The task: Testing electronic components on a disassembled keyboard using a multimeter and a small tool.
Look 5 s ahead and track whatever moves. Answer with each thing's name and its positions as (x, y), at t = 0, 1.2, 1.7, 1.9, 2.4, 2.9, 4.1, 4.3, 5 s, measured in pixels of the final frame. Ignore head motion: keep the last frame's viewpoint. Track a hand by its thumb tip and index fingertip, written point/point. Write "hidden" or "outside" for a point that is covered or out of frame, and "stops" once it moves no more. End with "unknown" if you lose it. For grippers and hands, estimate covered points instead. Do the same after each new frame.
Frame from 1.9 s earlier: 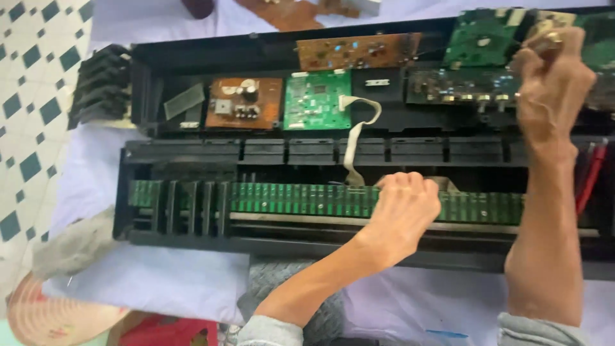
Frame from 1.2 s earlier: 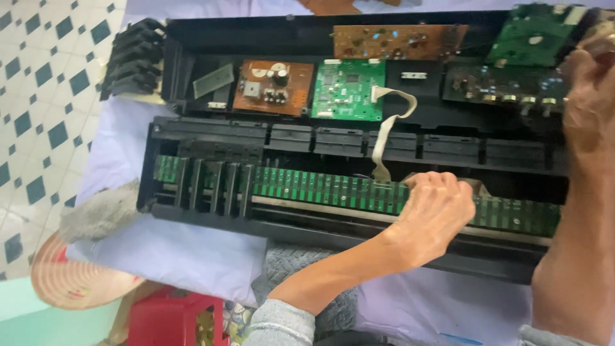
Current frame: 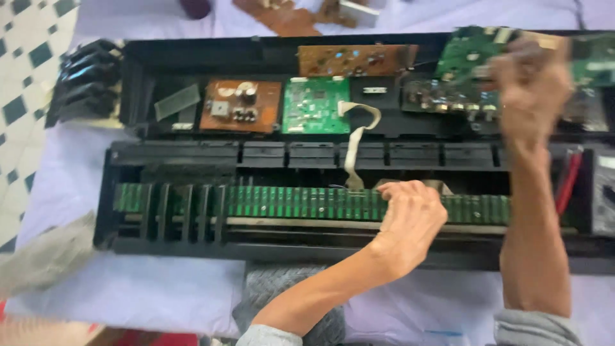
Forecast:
clear-handled tester screwdriver: (500, 65) (417, 61) (417, 65) (415, 65) (410, 55) (400, 61) (397, 62) (397, 66) (401, 51)
left hand: (408, 228)/(413, 195) (399, 217)/(412, 196) (355, 169)/(357, 143) (356, 175)/(362, 143) (345, 167)/(364, 147) (345, 169)/(364, 147) (344, 168)/(363, 148) (349, 159)/(364, 148) (345, 161)/(362, 149)
right hand: (507, 51)/(523, 48) (412, 62)/(421, 52) (411, 64)/(420, 56) (411, 64)/(419, 56) (405, 52)/(415, 32) (397, 41)/(414, 45) (409, 32)/(415, 33) (403, 40)/(414, 52) (390, 47)/(413, 28)

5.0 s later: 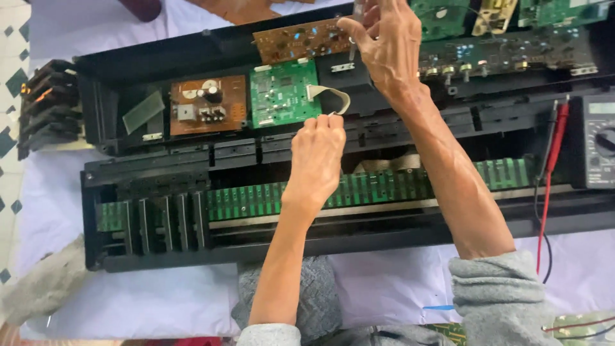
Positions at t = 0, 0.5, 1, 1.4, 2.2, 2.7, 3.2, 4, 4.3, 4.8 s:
clear-handled tester screwdriver: (357, 21) (356, 36) (354, 36) (357, 32) (349, 31) (355, 38) stops
right hand: (345, 19)/outside (352, 10)/(355, 15) (345, 14)/(366, 13) (360, 10)/outside (340, 21)/(358, 11) (344, 15)/(369, 10) (343, 22)/(358, 12) (348, 16)/(361, 18) (348, 13)/(360, 11) (346, 18)/(364, 21)

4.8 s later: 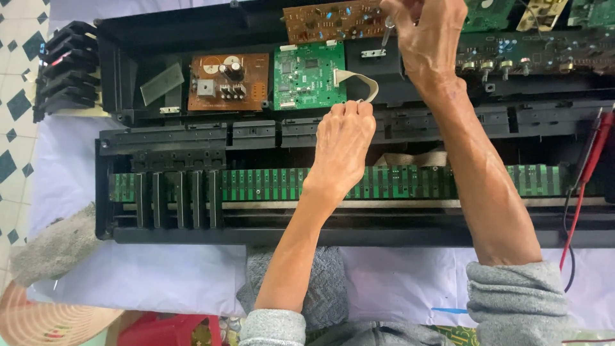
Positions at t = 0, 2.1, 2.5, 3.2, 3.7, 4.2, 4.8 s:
clear-handled tester screwdriver: (390, 21) (391, 21) hidden hidden (419, 40) (420, 52) (416, 55)

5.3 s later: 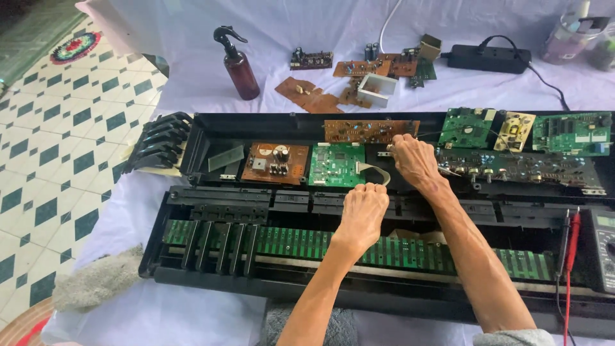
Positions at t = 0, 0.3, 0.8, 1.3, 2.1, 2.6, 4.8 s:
clear-handled tester screwdriver: (419, 158) (421, 158) (418, 157) (419, 159) (420, 156) (420, 157) outside
right hand: (396, 154)/(398, 147) (394, 152)/(400, 147) (394, 153)/(398, 148) (395, 151)/(399, 148) (390, 151)/(399, 146) (393, 151)/(400, 144) outside

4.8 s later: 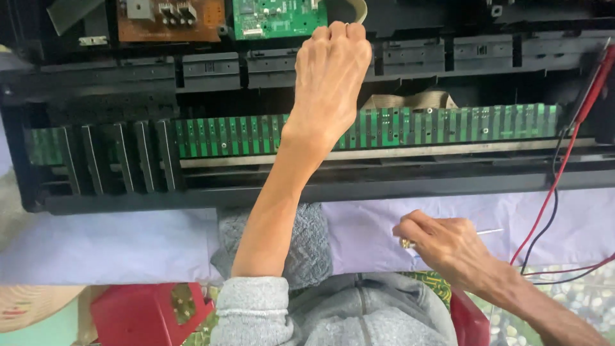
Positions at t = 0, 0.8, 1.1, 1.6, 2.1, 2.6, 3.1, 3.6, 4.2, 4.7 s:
clear-handled tester screwdriver: (437, 239) hidden hidden outside outside outside outside outside outside outside
left hand: (324, 75)/(349, 57) (320, 76)/(350, 54) (335, 84)/(345, 49) (331, 75)/(342, 52) (318, 82)/(337, 65) (321, 78)/(338, 64) (323, 81)/(340, 61) (320, 86)/(341, 63) stops

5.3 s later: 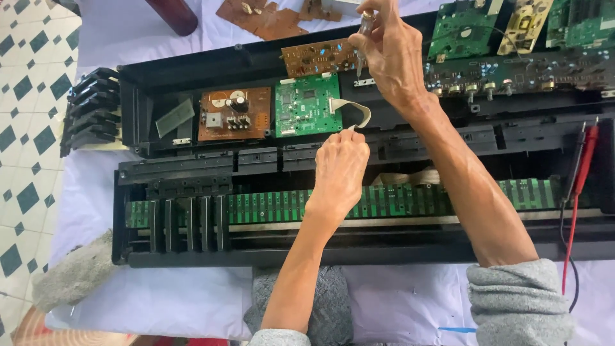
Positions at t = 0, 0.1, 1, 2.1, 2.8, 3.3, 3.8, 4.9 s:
right hand: (350, 36)/(364, 8) (349, 37)/(362, 9) (343, 43)/(345, 26) (351, 43)/(347, 26) (349, 46)/(346, 29) (348, 44)/(358, 6) (352, 34)/(376, 13) (352, 34)/(355, 18)

